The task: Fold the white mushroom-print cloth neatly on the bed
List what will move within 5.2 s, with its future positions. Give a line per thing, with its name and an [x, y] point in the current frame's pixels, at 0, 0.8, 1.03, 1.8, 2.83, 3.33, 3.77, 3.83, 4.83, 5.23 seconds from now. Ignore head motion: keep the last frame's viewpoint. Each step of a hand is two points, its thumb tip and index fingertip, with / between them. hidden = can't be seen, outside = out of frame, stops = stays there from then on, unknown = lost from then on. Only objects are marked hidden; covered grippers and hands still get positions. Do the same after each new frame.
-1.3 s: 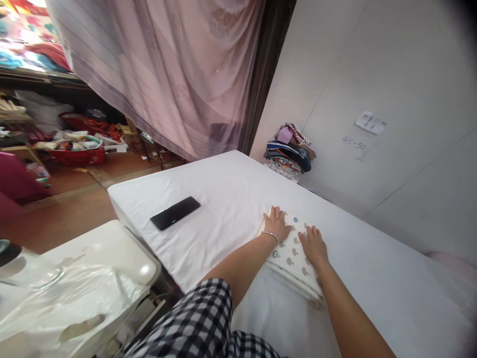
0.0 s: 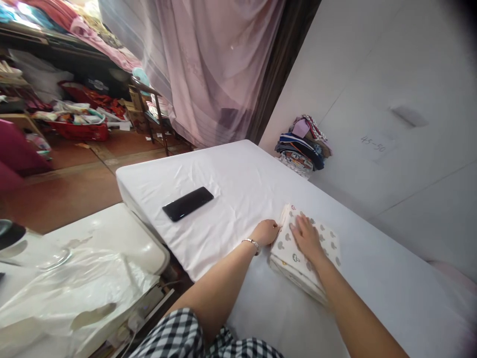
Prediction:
left hand: [279, 228]/[278, 230] [280, 230]/[276, 232] [284, 227]/[281, 230] [287, 212]/[285, 215] unknown

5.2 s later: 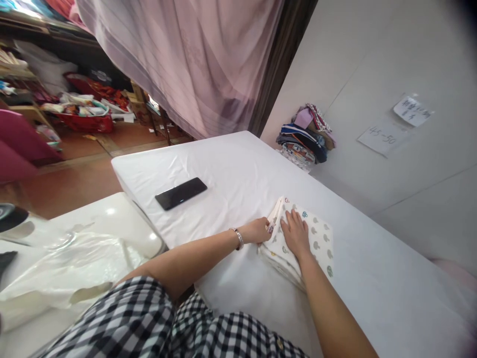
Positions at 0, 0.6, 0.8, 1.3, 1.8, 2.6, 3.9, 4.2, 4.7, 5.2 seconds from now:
left hand: [270, 237]/[270, 228] [264, 239]/[265, 233] [265, 226]/[263, 222] [285, 248]/[281, 225] [306, 233]/[301, 214] [302, 232]/[297, 213] [302, 232]/[296, 214] [303, 233]/[297, 215] [305, 235]/[298, 216] [297, 265]/[298, 248]

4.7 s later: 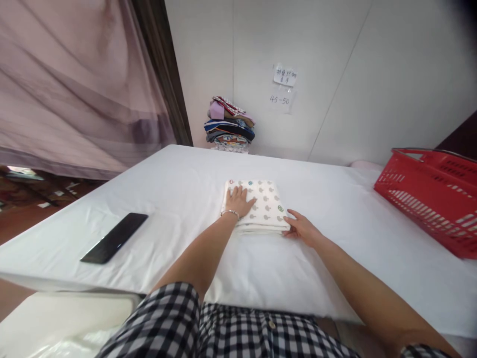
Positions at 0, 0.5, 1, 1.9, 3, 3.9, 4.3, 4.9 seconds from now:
left hand: [255, 199]/[246, 189] [255, 222]/[253, 211] [252, 227]/[254, 221] [246, 230]/[252, 220] [224, 222]/[224, 218] [228, 228]/[225, 231] [218, 215]/[219, 215] [241, 227]/[239, 216]
right hand: [284, 217]/[288, 210] [286, 227]/[285, 215] [287, 227]/[279, 224] [279, 231]/[272, 223] [244, 232]/[240, 211] [241, 223]/[235, 215] [241, 229]/[234, 221] [263, 210]/[262, 201]

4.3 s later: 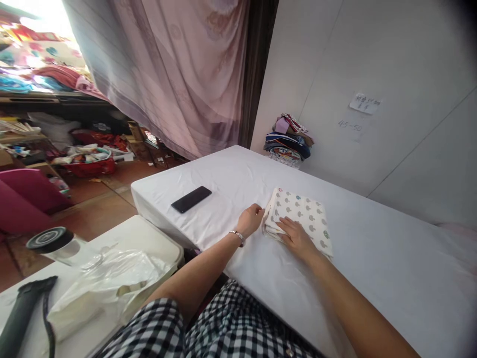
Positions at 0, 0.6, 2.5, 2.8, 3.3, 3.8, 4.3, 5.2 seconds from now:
white mushroom-print cloth: [298, 220] [295, 219] [311, 202] [299, 243] [297, 244] stops
left hand: [264, 212]/[263, 212] [283, 230]/[281, 221] [281, 208]/[287, 201] [265, 241]/[274, 245] [281, 244]/[287, 239] [275, 207]/[268, 212] [271, 215]/[268, 217] [265, 206]/[264, 212]
right hand: [281, 233]/[275, 224] [305, 225]/[305, 217] [347, 231]/[346, 219] [334, 283]/[327, 267] [307, 245]/[307, 225] [293, 243]/[292, 227] [282, 234]/[283, 220] [266, 235]/[267, 219]

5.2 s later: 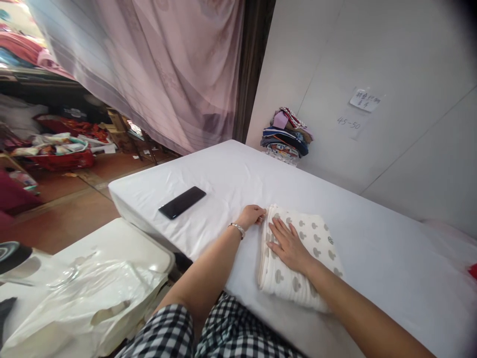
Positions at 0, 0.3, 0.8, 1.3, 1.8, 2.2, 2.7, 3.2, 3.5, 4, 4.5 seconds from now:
white mushroom-print cloth: [298, 254] [299, 254] [297, 252] [298, 254] [302, 253] [305, 255] [307, 257] stops
left hand: [266, 210]/[265, 216] [269, 219]/[264, 224] [273, 210]/[274, 204] [282, 230]/[286, 218] [265, 231]/[278, 229] [263, 267]/[288, 259] [264, 284]/[285, 261] [269, 278]/[289, 266] [267, 280]/[288, 267] [271, 225]/[261, 221] [277, 221]/[275, 234]
right hand: [268, 244]/[268, 224] [269, 244]/[268, 225] [278, 239]/[279, 219] [304, 229]/[309, 217] [342, 243]/[337, 236] [351, 277]/[346, 267] [350, 283]/[338, 270] [352, 282]/[346, 266] [343, 254]/[332, 249] [330, 237]/[316, 245] [330, 239]/[321, 235]

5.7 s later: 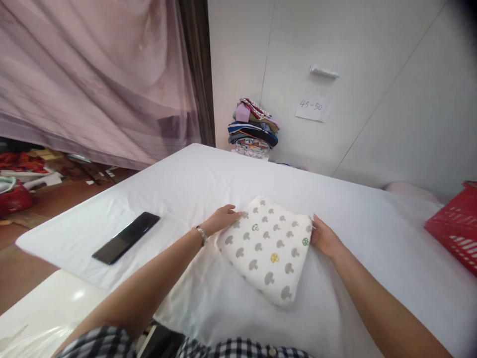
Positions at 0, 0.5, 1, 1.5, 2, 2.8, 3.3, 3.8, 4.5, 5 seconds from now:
white mushroom-print cloth: [266, 247] [267, 248] [266, 247] [268, 249] [276, 265] [321, 276] [323, 285] [315, 279] stops
left hand: [242, 213]/[236, 208] [219, 261]/[220, 260] [235, 265]/[246, 261] [238, 258]/[248, 257] [263, 254]/[268, 255] [315, 266]/[311, 261] [282, 262]/[279, 257] unknown
right hand: [309, 217]/[301, 220] [288, 206]/[287, 214] [281, 214]/[282, 218] [285, 218]/[283, 212] [291, 255]/[272, 236] [315, 308]/[321, 257] [371, 271]/[353, 246] [358, 263]/[353, 257] [372, 273]/[372, 263] [372, 335]/[376, 308]

